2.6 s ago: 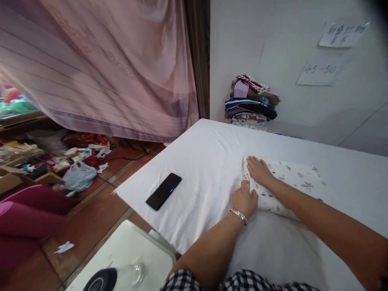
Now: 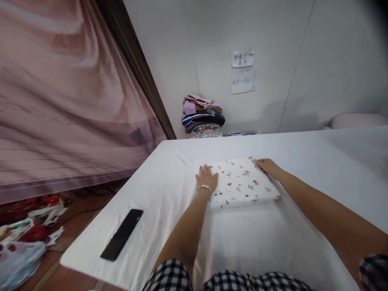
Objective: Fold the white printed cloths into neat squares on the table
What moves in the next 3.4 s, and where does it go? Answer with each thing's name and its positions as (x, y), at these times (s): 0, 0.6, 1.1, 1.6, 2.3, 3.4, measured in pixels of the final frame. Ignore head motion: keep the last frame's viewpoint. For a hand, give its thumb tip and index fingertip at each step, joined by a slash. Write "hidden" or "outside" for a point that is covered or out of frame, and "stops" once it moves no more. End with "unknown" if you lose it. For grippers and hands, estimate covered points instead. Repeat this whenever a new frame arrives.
left hand: (216, 173)/(210, 167) (216, 174)/(211, 167) (217, 174)/(212, 167) (205, 183)/(204, 182) (208, 201)/(205, 210) (227, 178)/(218, 169)
right hand: (253, 161)/(254, 166) (258, 168)/(259, 170) (268, 184)/(268, 179) (269, 187)/(271, 180) (268, 189)/(269, 182) (232, 175)/(232, 166)

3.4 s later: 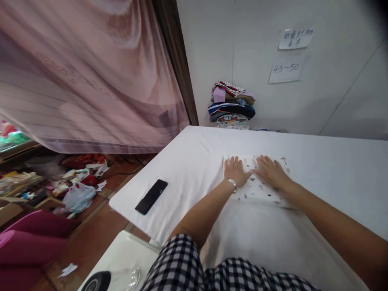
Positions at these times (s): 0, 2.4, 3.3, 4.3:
white printed cloth: (259, 179) (289, 182) (252, 178) (248, 176)
left hand: (250, 172)/(241, 160) (258, 175)/(258, 180) (255, 177)/(253, 175) (275, 181)/(269, 180)
right hand: (256, 170)/(257, 161) (305, 168)/(308, 175) (272, 194)/(264, 192) unknown

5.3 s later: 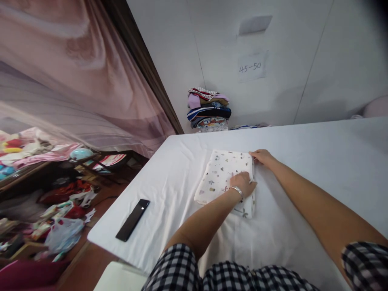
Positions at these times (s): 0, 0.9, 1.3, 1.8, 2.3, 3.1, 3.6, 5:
white printed cloth: (227, 178) (229, 179) (229, 178) (229, 180) (228, 180) (231, 179) (233, 181) (232, 171)
left hand: (256, 183)/(249, 180) (266, 230)/(256, 203) (254, 234)/(252, 214) (200, 205)/(199, 194) (197, 204)/(201, 198) (214, 173)/(214, 171) (224, 182)/(218, 171) (217, 191)/(225, 186)
right hand: (249, 152)/(252, 156) (246, 158)/(245, 155) (229, 193)/(227, 182) (223, 214)/(220, 196) (236, 215)/(226, 201) (239, 213)/(226, 202) (228, 172)/(228, 162) (253, 161)/(256, 160)

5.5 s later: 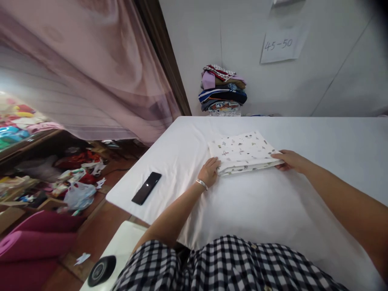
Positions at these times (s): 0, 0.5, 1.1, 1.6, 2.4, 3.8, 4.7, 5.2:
white printed cloth: (244, 152) (244, 152) (243, 154) (242, 157) (242, 158) (242, 159) stops
right hand: (269, 156)/(271, 156) (268, 153)/(270, 150) (269, 156)/(268, 152) (267, 160)/(267, 154) (254, 172)/(247, 171) (259, 176)/(254, 170) (217, 183)/(213, 169) (220, 180)/(214, 169)

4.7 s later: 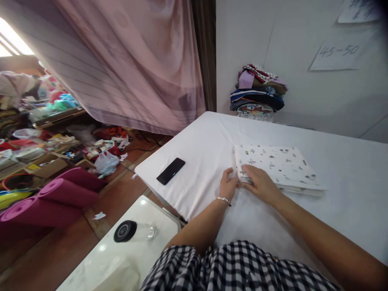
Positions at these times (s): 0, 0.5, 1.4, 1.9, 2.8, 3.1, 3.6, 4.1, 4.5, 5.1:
white printed cloth: (274, 167) (273, 167) (273, 168) (272, 167) (273, 165) (273, 166) (271, 165) (266, 167) stops
left hand: (239, 179)/(233, 170) (242, 177)/(235, 171) (243, 182)/(236, 169) (241, 174)/(235, 171) (240, 171)/(233, 169) (243, 173)/(233, 168) (241, 171)/(233, 164) (235, 169)/(234, 161) (298, 195)/(296, 189) (300, 192)/(297, 190)
right hand: (243, 183)/(241, 168) (246, 181)/(242, 168) (251, 177)/(244, 168) (249, 181)/(239, 175) (334, 187)/(328, 185) (313, 180)/(317, 190) (312, 178)/(312, 182) (306, 191)/(304, 191) (308, 199)/(309, 202) (300, 198)/(304, 203)

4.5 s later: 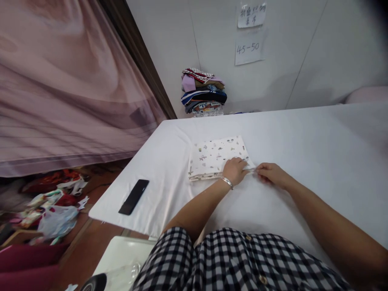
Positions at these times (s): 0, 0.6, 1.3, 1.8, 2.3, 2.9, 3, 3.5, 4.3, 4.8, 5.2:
left hand: (248, 171)/(246, 167) (248, 168)/(247, 168) (251, 175)/(250, 166) (248, 167)/(247, 164) (252, 174)/(249, 165) (247, 165)/(246, 160) (247, 164)/(246, 160) (249, 168)/(248, 163) (244, 163)/(246, 158) stops
right hand: (255, 171)/(257, 173) (250, 173)/(254, 176) (253, 171)/(256, 173) (254, 172)/(258, 176) (254, 168)/(258, 172) (249, 171)/(254, 176) (250, 170)/(255, 175) (253, 167)/(256, 170) (252, 166)/(258, 171) (249, 169)/(254, 172) (247, 167)/(253, 167)

